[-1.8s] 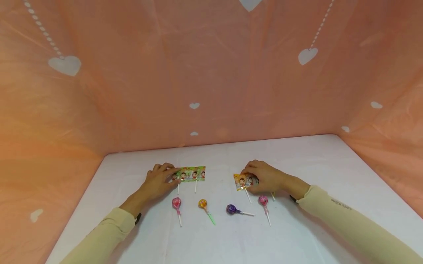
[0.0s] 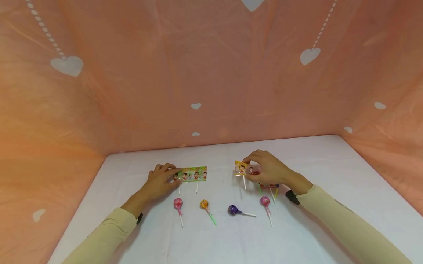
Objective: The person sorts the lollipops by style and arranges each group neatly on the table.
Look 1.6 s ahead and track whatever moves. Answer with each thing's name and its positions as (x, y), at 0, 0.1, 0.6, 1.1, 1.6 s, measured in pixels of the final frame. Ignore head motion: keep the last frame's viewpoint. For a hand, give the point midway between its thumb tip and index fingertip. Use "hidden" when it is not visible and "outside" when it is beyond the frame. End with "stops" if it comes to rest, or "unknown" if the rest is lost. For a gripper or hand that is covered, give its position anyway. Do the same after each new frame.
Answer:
orange flat lollipop packet: (244, 169) (241, 168) (227, 171) (220, 174) (215, 173)
light pink round lollipop: (265, 202) (265, 202) (265, 202) (261, 205) (254, 206)
right hand: (241, 171) (239, 169) (225, 172) (219, 175) (214, 175)

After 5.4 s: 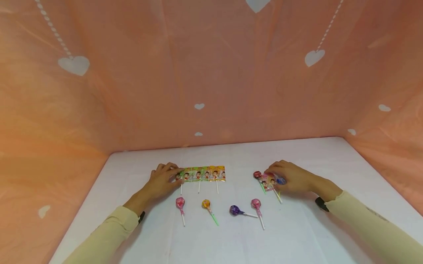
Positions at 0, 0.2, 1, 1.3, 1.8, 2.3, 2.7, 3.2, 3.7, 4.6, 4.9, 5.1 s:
pink flat lollipop packet: (268, 183) (269, 182) (270, 181) (273, 178) (273, 173) (269, 173) (264, 173) (258, 173) (249, 171) (234, 166) (233, 171) (233, 172)
right hand: (267, 179) (268, 181) (268, 183) (271, 180) (272, 176) (267, 176) (262, 176) (256, 176) (248, 174) (233, 169) (233, 172) (233, 173)

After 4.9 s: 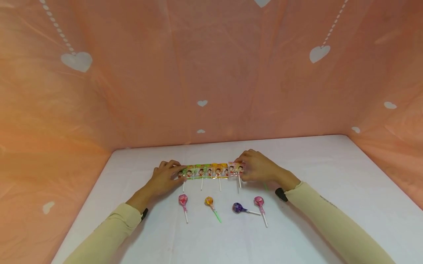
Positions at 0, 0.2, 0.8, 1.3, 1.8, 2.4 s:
right hand: (236, 170) (236, 171) (234, 172) (234, 173) (239, 169) (255, 169)

